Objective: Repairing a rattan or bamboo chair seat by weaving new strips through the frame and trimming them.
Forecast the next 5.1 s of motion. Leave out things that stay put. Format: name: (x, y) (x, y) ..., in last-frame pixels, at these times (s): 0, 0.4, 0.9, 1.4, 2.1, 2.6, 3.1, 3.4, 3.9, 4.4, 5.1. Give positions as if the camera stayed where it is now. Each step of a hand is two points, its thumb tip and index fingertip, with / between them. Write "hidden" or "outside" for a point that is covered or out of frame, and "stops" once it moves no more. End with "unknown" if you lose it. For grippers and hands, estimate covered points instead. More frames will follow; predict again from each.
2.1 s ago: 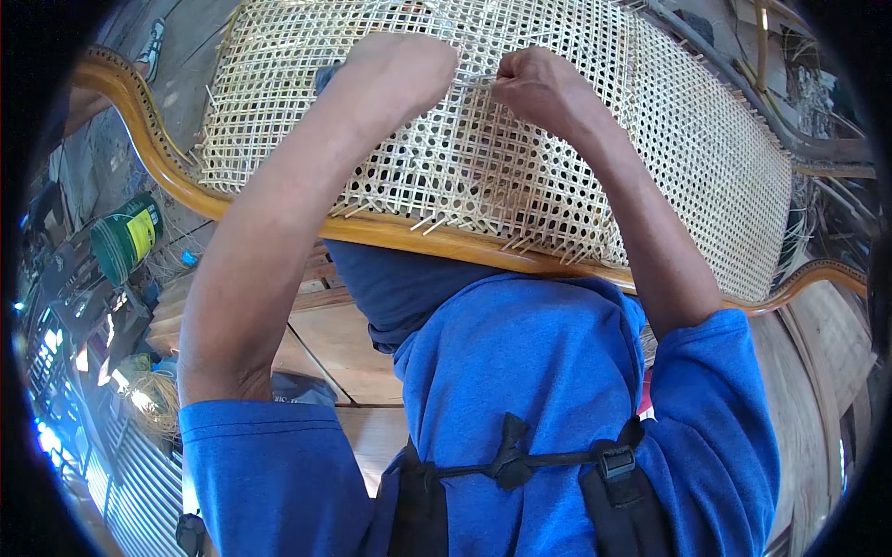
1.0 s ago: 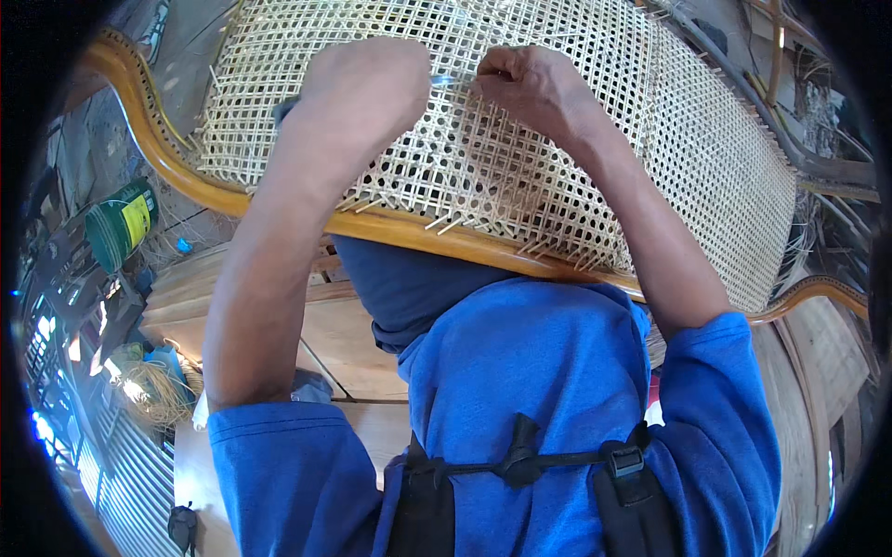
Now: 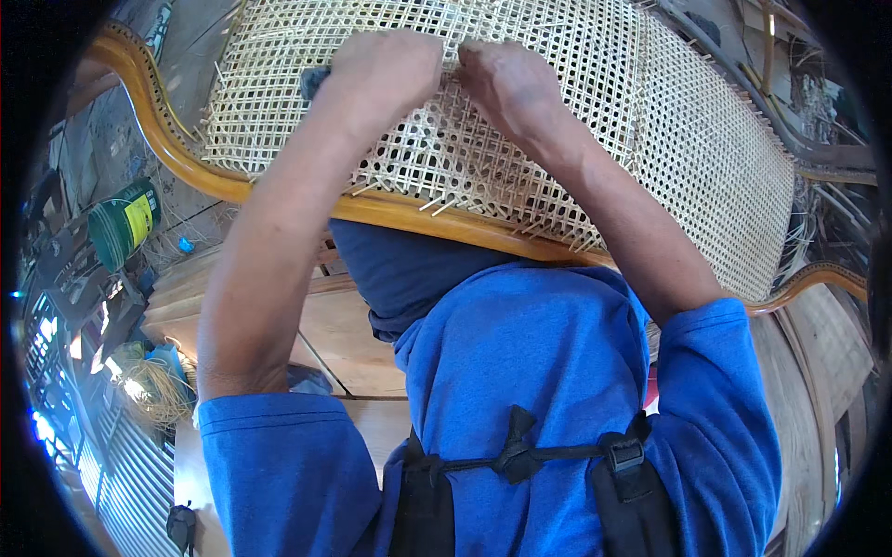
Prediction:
small knife with dark wrapped handle: (315, 82) (386, 84) (335, 77) (385, 84) (366, 97) (253, 212) (241, 218) (245, 220) (313, 102) (415, 85) (295, 99)
thin rattan strip: (452, 70) (437, 75) (452, 85) (470, 73) (464, 71) (300, 184) (297, 184) (288, 190) (369, 76) (461, 80) (464, 86)
left hand: (429, 69)/(407, 69) (371, 81)/(340, 90) (360, 75)/(321, 100) (404, 95)/(372, 117) (369, 110)/(343, 132) (269, 209)/(258, 232) (266, 209)/(259, 240) (268, 207)/(263, 237) (307, 113)/(298, 152) (403, 81)/(380, 83) (412, 89)/(395, 87)
right hand: (466, 75)/(469, 71) (470, 70)/(456, 52) (487, 76)/(509, 64) (512, 68)/(522, 75) (513, 61)/(535, 62) (491, 59)/(514, 52) (340, 149)/(346, 140) (312, 166)/(312, 157) (418, 55)/(433, 65) (488, 84)/(493, 89) (488, 83)/(494, 92)

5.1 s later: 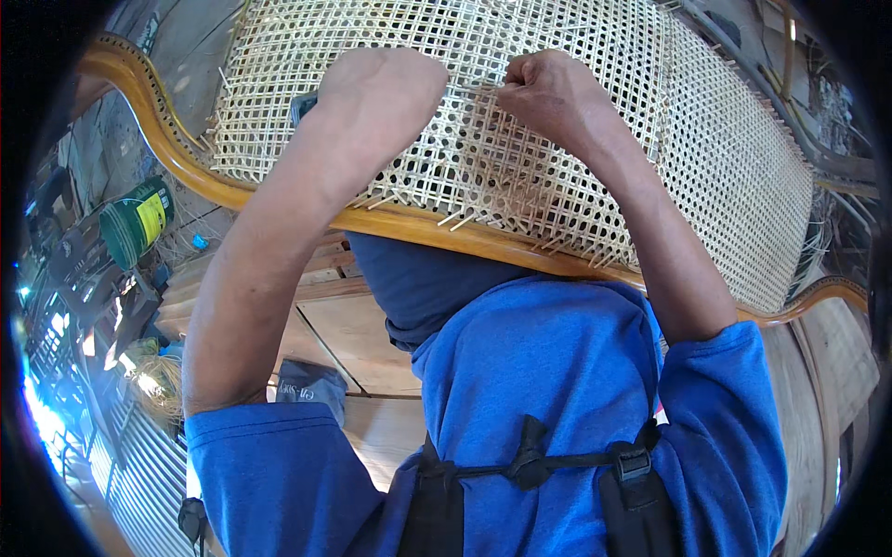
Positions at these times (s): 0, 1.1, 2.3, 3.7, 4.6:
small knife with dark wrapped handle: (302, 107) (398, 95) (291, 121) (367, 105) (260, 240)
thin rattan strip: (481, 89) (440, 96) (443, 96) (453, 94) (316, 199)
left hand: (426, 94)/(408, 92) (387, 92)/(350, 98) (423, 102)/(398, 97) (372, 125)/(346, 146) (268, 241)/(257, 245)
right hand: (507, 87)/(513, 96) (441, 90)/(450, 82) (467, 104)/(475, 106) (510, 89)/(522, 93) (533, 66)/(534, 60)

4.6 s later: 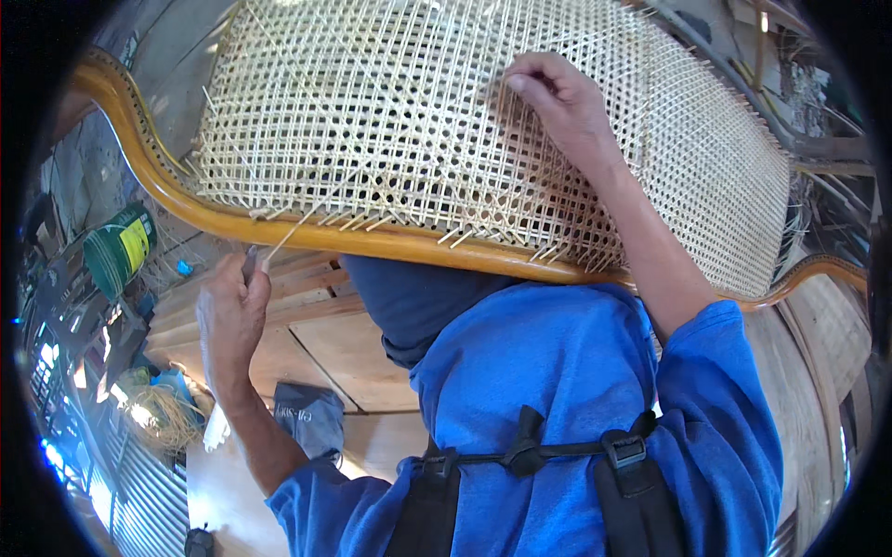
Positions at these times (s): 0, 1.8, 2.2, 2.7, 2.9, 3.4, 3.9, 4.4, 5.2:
small knife with dark wrapped handle: (249, 265) (543, 33) (503, 18) (443, 3) outside (474, 40) (546, 32) (531, 40) (401, 31)
thin rattan strip: (304, 220) (561, 38) (562, 37) (571, 41) (565, 42) (536, 6) (588, 24) (547, 41) (539, 40)
left hand: (259, 265)/(247, 270) (533, 39)/(502, 50) (529, 23)/(512, 28) (531, 28)/(517, 31) (524, 31)/(510, 30) (486, 31)/(424, 29) (526, 44)/(498, 48) (517, 31)/(488, 32) (513, 34)/(485, 36)
right hand: (514, 78)/(514, 72) (579, 35)/(579, 50) (578, 39)/(586, 46) (584, 36)/(586, 50) (578, 44)/(584, 54) (572, 13)/(555, 12) (596, 16)/(592, 15) (559, 41)/(565, 47) (548, 38)/(549, 26)

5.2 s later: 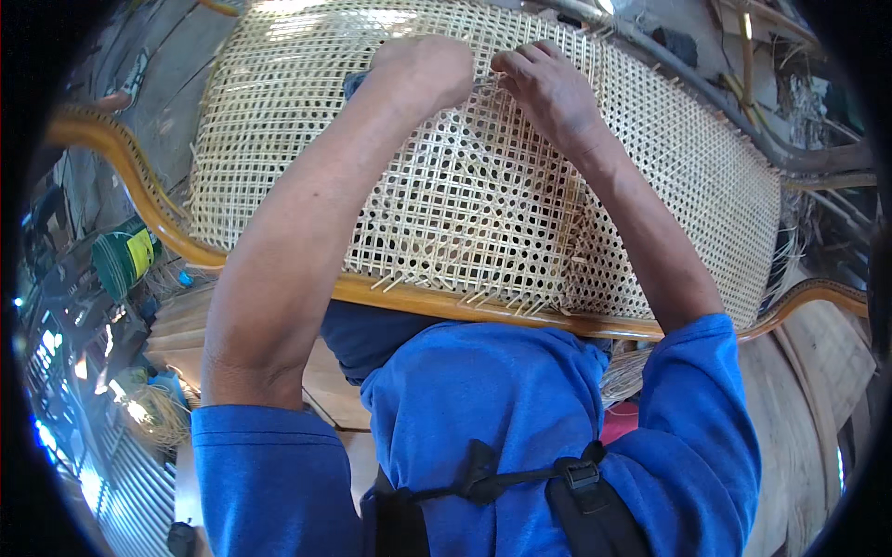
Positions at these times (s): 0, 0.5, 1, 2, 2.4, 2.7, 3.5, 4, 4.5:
small knife with dark wrapped handle: (354, 85) (398, 90) (382, 67) (427, 82) (367, 75) (364, 92) (380, 107) (359, 69) (350, 89)
thin rattan strip: (489, 81) (429, 83) (504, 90) (446, 81) (486, 91) (487, 96) (407, 94) (474, 91) (470, 96)
left hand: (457, 79)/(434, 83) (373, 98)/(343, 109) (450, 84)/(449, 86) (382, 96)/(382, 95) (440, 91)/(445, 88) (446, 92)/(437, 90) (355, 108)/(341, 111) (433, 93)/(425, 85) (429, 97)/(432, 95)
right hand: (498, 78)/(500, 65) (451, 79)/(446, 74) (508, 92)/(522, 99) (448, 82)/(454, 76) (487, 91)/(504, 99) (501, 94)/(519, 105) (432, 88)/(430, 80) (475, 92)/(483, 95) (471, 95)/(479, 88)

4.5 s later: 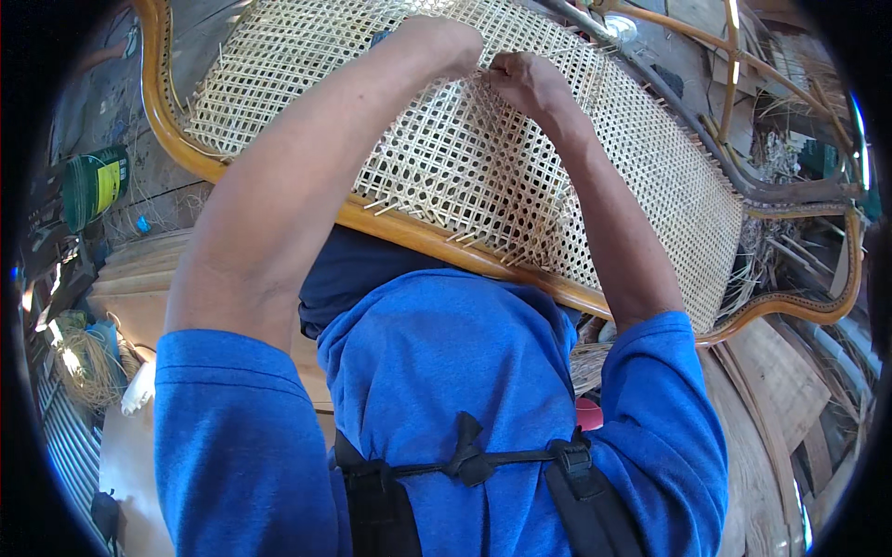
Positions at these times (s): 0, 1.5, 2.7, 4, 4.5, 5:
small knife with dark wrapped handle: (381, 39) (379, 33) (390, 70) (321, 136) hidden hidden
thin rattan strip: (479, 75) (475, 72) (440, 72) (425, 88) (377, 114) (477, 62)
left hand: (449, 62)/(450, 64) (448, 56)/(447, 51) (378, 62)/(344, 70) (317, 141)/(298, 149) (254, 194)/(240, 199) (411, 117)/(421, 111)
right hand: (481, 73)/(489, 71) (474, 75)/(482, 81) (472, 64)/(473, 58) (543, 60)/(538, 61) (519, 57)/(515, 53) (604, 40)/(589, 23)

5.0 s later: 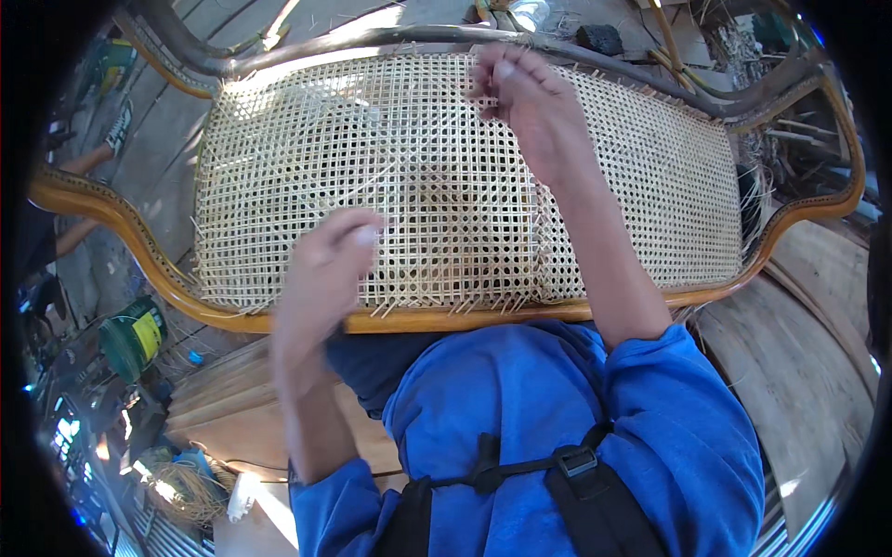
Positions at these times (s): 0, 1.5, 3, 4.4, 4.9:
small knife with dark wrapped handle: hidden (356, 265) (368, 169) (326, 194) (272, 171)
thin rattan strip: (397, 160) (372, 171) (393, 158) (367, 159) (390, 164)
left hand: (369, 237)/(377, 221) (348, 187)/(352, 179) (358, 175)/(352, 195) (315, 195)/(287, 212) (346, 168)/(341, 169)
right hand: (499, 66)/(478, 55) (397, 177)/(380, 153) (403, 159)/(416, 168) (379, 116)/(387, 108) (392, 159)/(408, 159)

